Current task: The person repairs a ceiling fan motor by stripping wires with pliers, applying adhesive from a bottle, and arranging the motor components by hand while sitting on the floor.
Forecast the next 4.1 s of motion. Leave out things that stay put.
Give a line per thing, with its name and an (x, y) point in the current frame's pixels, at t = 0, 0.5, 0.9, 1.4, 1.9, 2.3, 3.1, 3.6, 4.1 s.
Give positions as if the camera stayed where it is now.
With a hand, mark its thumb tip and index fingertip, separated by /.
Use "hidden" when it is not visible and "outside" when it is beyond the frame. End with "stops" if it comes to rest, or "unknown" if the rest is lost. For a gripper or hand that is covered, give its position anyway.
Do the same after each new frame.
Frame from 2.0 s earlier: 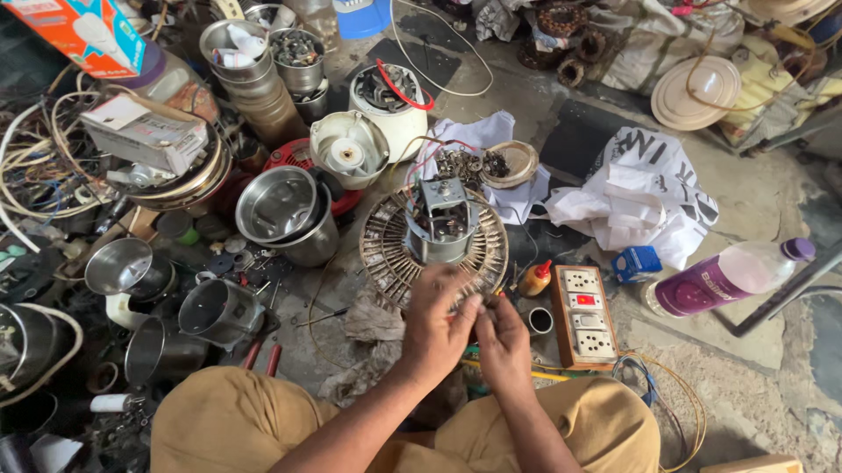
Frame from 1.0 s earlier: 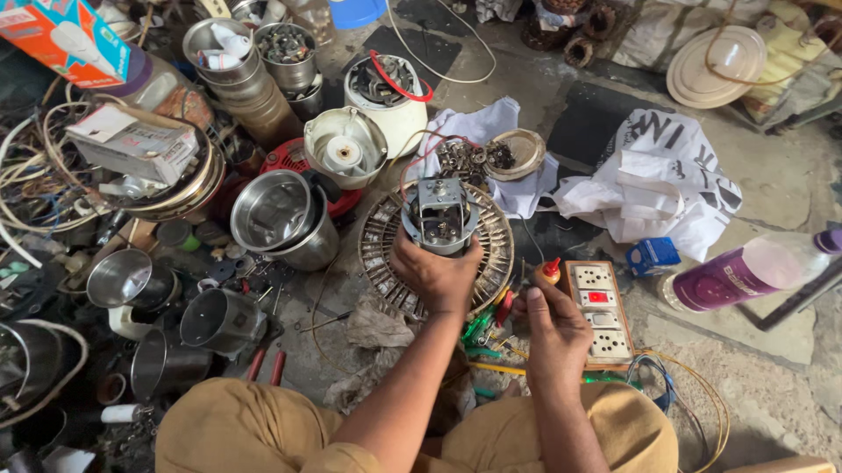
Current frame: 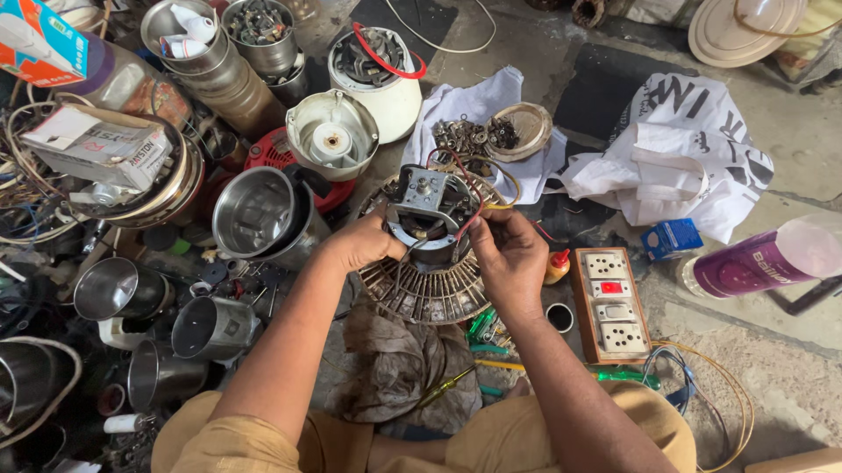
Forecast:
grey metal electric motor with wires: (432, 213) (433, 217) (431, 218) (430, 217) (427, 218) (427, 219) (420, 223) (440, 223) (432, 237)
left hand: (403, 256)/(408, 211) (405, 257)/(412, 208) (406, 258)/(414, 210) (406, 257)/(414, 212) (403, 256)/(410, 212) (403, 258)/(411, 213) (399, 265)/(404, 211) (445, 228)/(451, 185) (445, 210)/(444, 193)
right hand: (476, 223)/(478, 218) (479, 221)/(486, 220) (476, 219)/(479, 196) (472, 219)/(475, 209) (468, 220)/(470, 206) (467, 220)/(469, 212) (460, 220)/(463, 213) (467, 223)/(465, 216) (448, 239)/(465, 211)

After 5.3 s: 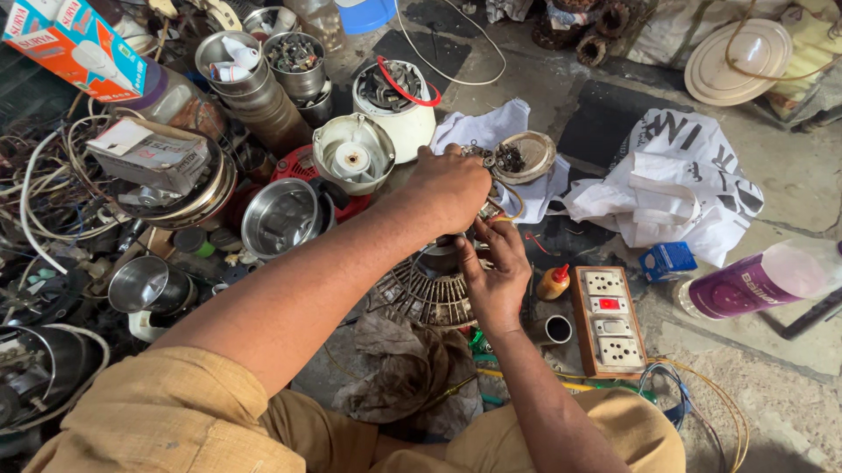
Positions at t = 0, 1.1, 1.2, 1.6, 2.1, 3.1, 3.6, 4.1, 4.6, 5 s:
grey metal electric motor with wires: (450, 239) (449, 240) (450, 240) (455, 241) (447, 225) (432, 232) (432, 232) (434, 233) (427, 228) (427, 233)
dirty grey-brown rag: (408, 374) (408, 374) (408, 374) (408, 374) (408, 374) (445, 422) (445, 401) (411, 382) stops
left hand: (463, 215)/(468, 186) (465, 223)/(478, 209) (464, 224)/(471, 212) (462, 226)/(475, 197) (427, 204)/(427, 175) (434, 411)/(449, 391) (432, 420)/(433, 356) (425, 274)/(414, 205) (446, 273)/(392, 228) (357, 259)/(346, 233)
right hand: (459, 242)/(475, 220) (465, 243)/(476, 230) (465, 242)/(479, 230) (465, 242)/(493, 224) (465, 242)/(496, 220) (450, 388)/(449, 380) (467, 388)/(479, 377) (446, 296)/(477, 260) (467, 270)/(470, 239) (514, 312)/(517, 291)

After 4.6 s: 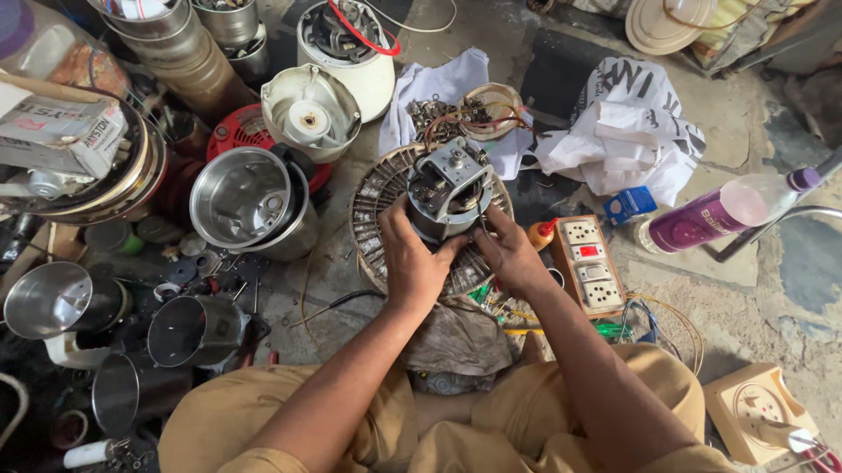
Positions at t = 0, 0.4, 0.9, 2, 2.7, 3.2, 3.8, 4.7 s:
straight black-handled test probe with yellow wire: hidden hidden (468, 304) (465, 304) (424, 312) (433, 308) (421, 312) (438, 303)
curved black test lead with yellow wire: (350, 298) (350, 298) (350, 298) hidden (507, 292) hidden hidden hidden
left hand: (464, 239)/(407, 194) (371, 231)/(354, 204) (303, 278)/(302, 271) (373, 301)/(376, 296) (388, 298)/(371, 275) (398, 325)/(402, 299) (418, 330)/(407, 313) (412, 323)/(416, 301)
right hand: (476, 233)/(473, 201) (523, 270)/(519, 249) (466, 307)/(456, 306) (457, 307)/(449, 288) (452, 298)/(454, 279) (470, 304)/(464, 287) (448, 315)/(439, 307) (475, 285)/(469, 282)

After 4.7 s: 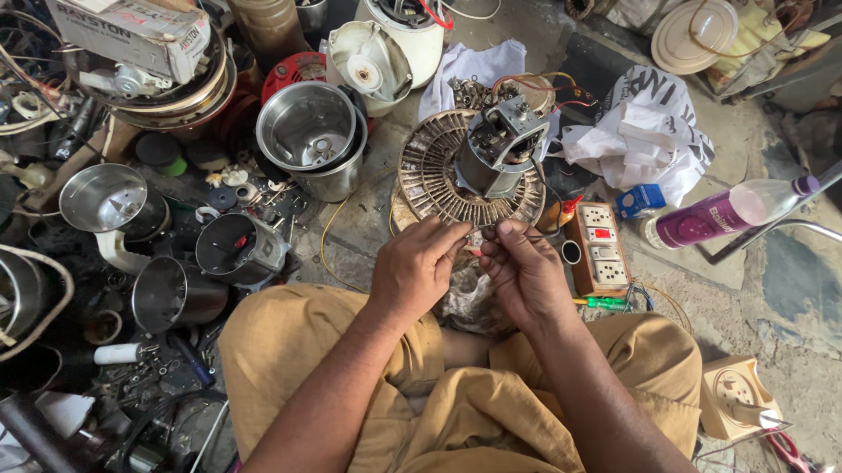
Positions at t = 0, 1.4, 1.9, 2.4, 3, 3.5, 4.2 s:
straight black-handled test probe with yellow wire: (479, 234) (482, 233) (494, 248) (478, 256) (527, 245) (562, 237) (542, 245)
left hand: (457, 244)/(466, 222) (456, 252)/(466, 232) (465, 258)/(476, 246) (453, 275)/(468, 261) (508, 236)/(503, 216) (492, 187)/(444, 126) (505, 187)/(464, 127)
right hand: (511, 227)/(505, 224) (502, 232)/(498, 230) (508, 239)/(503, 248) (494, 254)/(490, 265) (473, 302)/(456, 289) (573, 275)/(554, 287) (550, 273)/(527, 268)

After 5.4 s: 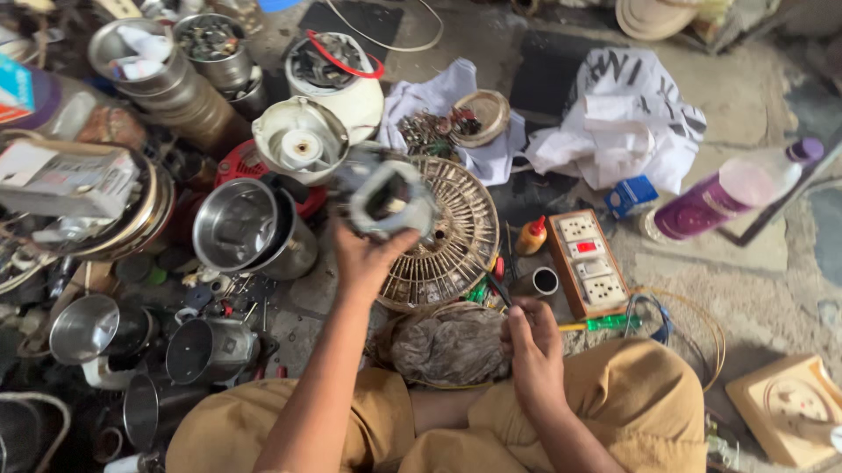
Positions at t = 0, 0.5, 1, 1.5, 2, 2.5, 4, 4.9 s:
grey metal electric motor with wires: (384, 200) (399, 198) (392, 194) (396, 195) (431, 195) (425, 199) (414, 204) (414, 204)
curved black test lead with yellow wire: hidden (480, 241) (472, 199) (469, 197) (485, 207) (483, 201) (490, 218) (490, 218)
short metal pipe: (538, 282) (538, 282) (538, 282) (538, 282) (538, 282) (538, 282) (538, 282) (684, 274)
left hand: (414, 234)/(366, 185) (427, 232)/(382, 189) (419, 226)/(382, 189) (421, 227)/(388, 187) (459, 234)/(408, 182) (463, 221)/(388, 201) (445, 430)/(453, 418) (520, 303)/(512, 305)
right hand: (516, 310)/(511, 305) (505, 269)/(510, 266) (484, 216)/(491, 211) (472, 203)/(479, 199) (482, 213)/(486, 198) (489, 236)/(502, 200) outside (693, 272)/(717, 261)

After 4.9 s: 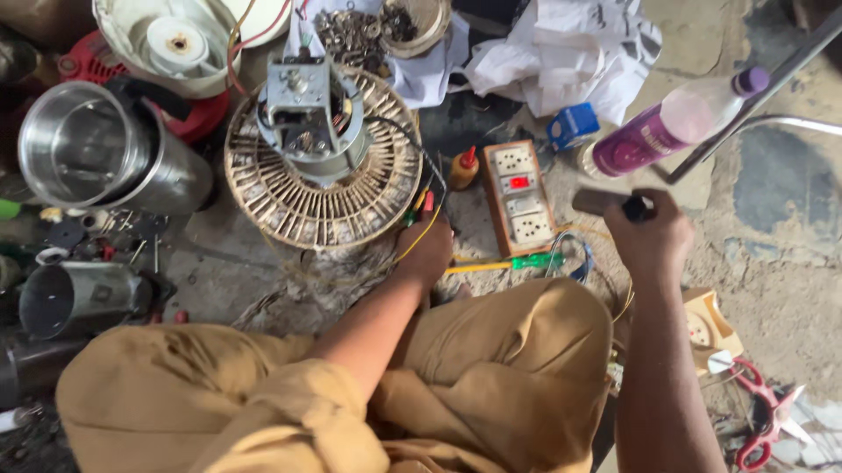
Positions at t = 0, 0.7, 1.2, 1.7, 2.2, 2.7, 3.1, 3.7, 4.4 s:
straight black-handled test probe with yellow wire: hidden hidden (458, 211) (312, 288) (178, 275) (187, 287) (107, 309) (117, 295) (204, 254)
short metal pipe: (608, 204) (630, 214) (631, 206) stops
left hand: (448, 232)/(440, 234) (447, 256)/(439, 229) (456, 234)/(448, 213) (369, 309)/(362, 289) (201, 293)/(211, 280) (200, 299)/(208, 282) (111, 315)/(123, 295) (122, 307)/(137, 286) (201, 262)/(221, 283)
right hand: (615, 202)/(639, 191) (625, 216)/(646, 191) (660, 314)/(675, 300) (706, 303)/(708, 282) (581, 231)/(584, 222) (457, 245)/(458, 237) (443, 216)/(454, 203) (491, 266)/(486, 259) (694, 238)/(699, 226)

